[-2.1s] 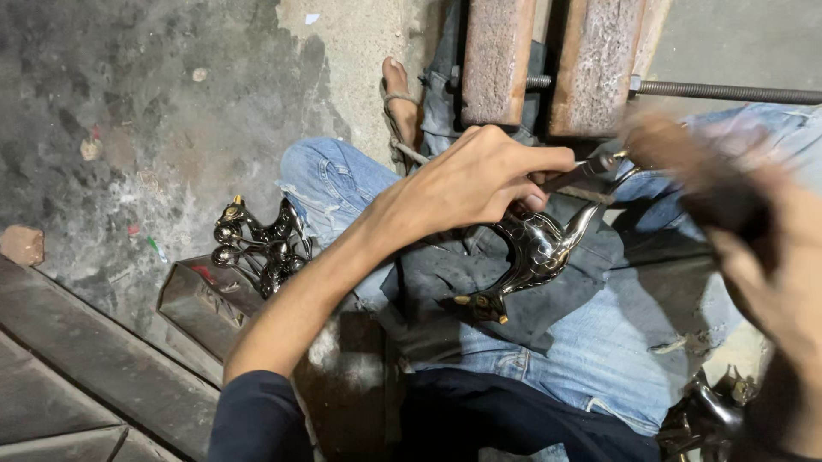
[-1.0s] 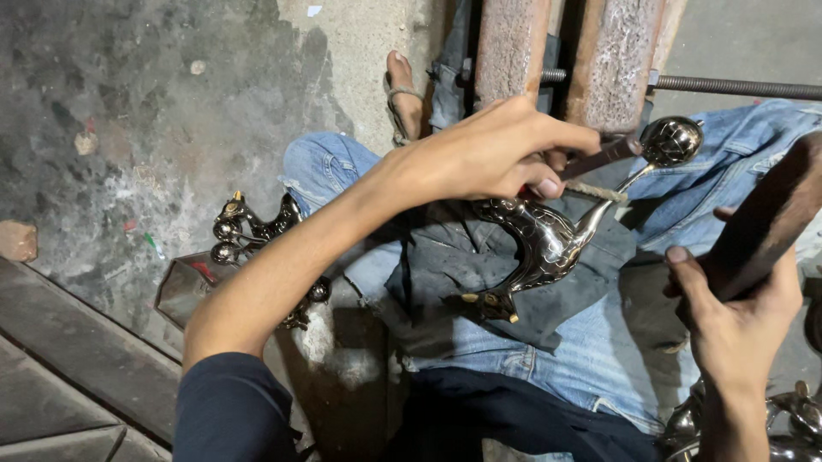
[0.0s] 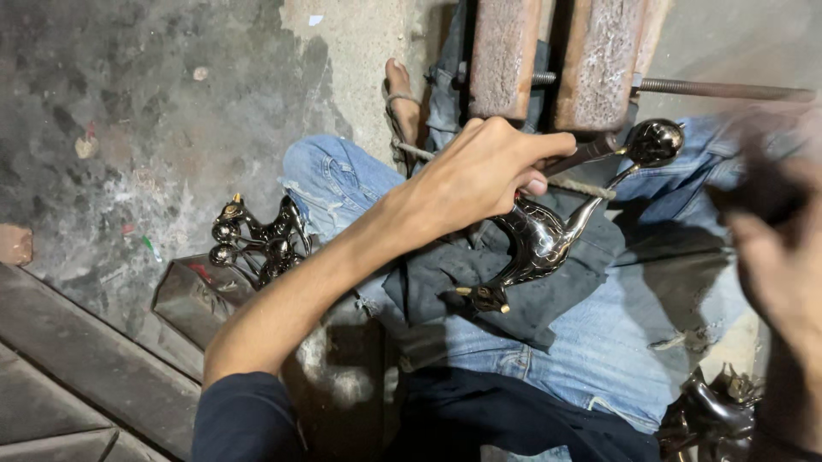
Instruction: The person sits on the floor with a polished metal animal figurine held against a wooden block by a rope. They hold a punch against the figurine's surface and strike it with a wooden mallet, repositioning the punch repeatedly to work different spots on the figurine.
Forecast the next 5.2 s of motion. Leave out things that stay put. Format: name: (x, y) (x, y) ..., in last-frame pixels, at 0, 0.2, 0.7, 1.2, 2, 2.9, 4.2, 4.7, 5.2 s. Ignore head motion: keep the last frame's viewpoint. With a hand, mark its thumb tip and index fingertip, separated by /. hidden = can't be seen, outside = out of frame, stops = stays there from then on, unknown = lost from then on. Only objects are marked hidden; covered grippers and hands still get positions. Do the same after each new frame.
metal punch: (574, 158) (563, 150) (534, 154) (541, 158) (574, 191) (546, 149) (519, 160) (488, 171) (441, 189)
wooden mallet stick: (768, 173) (677, 184) (757, 169) (754, 139) (755, 245) (768, 227) (662, 98) (585, 111) (601, 131)
left hand: (544, 176)/(576, 142) (537, 162)/(572, 130) (512, 172)/(524, 147) (514, 183)/(532, 158) (523, 186)/(581, 173) (519, 170)/(545, 136) (489, 176)/(515, 147) (480, 178)/(487, 163) (475, 187)/(467, 172)
right hand: (707, 211)/(740, 165) (670, 248)/(707, 184) (687, 195)/(747, 132) (709, 167)/(690, 102) (706, 237)/(724, 230) (702, 232)/(748, 207) (703, 123)/(692, 61) (673, 109)/(632, 69) (690, 164)/(641, 87)

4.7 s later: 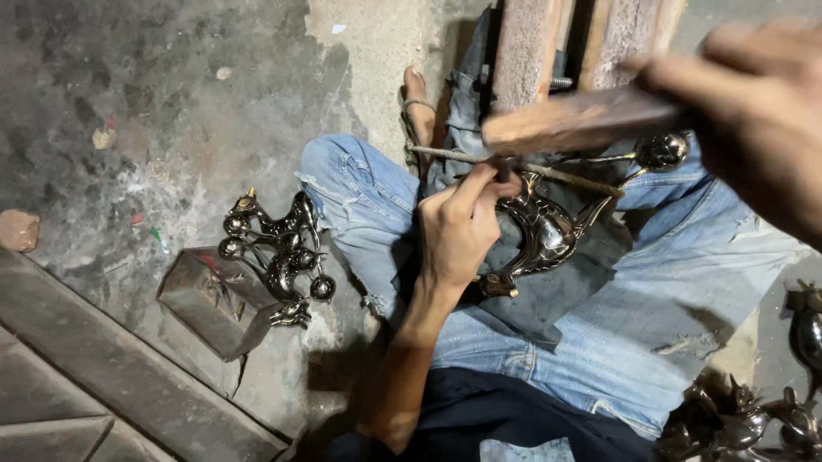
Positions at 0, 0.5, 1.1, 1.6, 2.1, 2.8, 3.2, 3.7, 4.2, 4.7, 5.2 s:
metal punch: (502, 173) (456, 188) (492, 167) (498, 174) (517, 165) (487, 121) (512, 85) (592, 169) (599, 175) (592, 170) (575, 156)
wooden mallet stick: (597, 119) (613, 138) (660, 71) (531, 136) (591, 64) (595, 117) (642, 109) (762, 212) (745, 239) (778, 179) (806, 135)
left hand: (493, 180)/(501, 165) (489, 187)/(483, 172) (516, 178)/(506, 167) (506, 178)/(505, 176) (512, 175)/(517, 169) (481, 138)/(491, 118) (518, 111)/(532, 77) (560, 181)/(608, 158) (562, 188)/(611, 163) (561, 184)/(603, 159) (553, 180)/(587, 140)
right hand: (682, 119)/(644, 80) (697, 172)/(652, 96) (703, 107)/(709, 19) (650, 108)/(555, 85) (658, 130)/(624, 53) (621, 152)/(633, 96) (643, 143)/(678, 95) (675, 243)/(725, 218) (704, 236)/(762, 206) (714, 200)/outside (709, 194)/(749, 150)

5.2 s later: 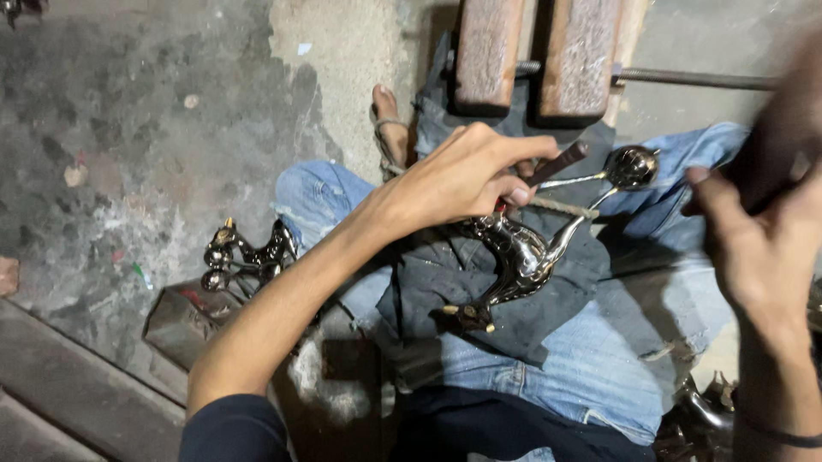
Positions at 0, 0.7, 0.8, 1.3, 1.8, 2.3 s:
metal punch: (548, 169) (536, 170) (536, 172) (413, 236) (477, 302) (386, 173)
wooden mallet stick: (777, 135) (623, 161) (740, 133) (769, 207) (705, 210) (691, 215)
polished metal deer figurine: (523, 257) (523, 257) (523, 257) (523, 257) (527, 259) (515, 216)
left hand: (529, 194)/(559, 153) (510, 188)/(533, 157) (510, 186)/(537, 157) (447, 249)/(446, 239) (504, 303)/(478, 286) (439, 187)/(402, 186)
right hand: (686, 197)/(723, 151) (668, 224)/(665, 144) (702, 184)/(730, 115) (709, 228)/(790, 191) (662, 247)/(719, 187) (648, 258)/(696, 192)

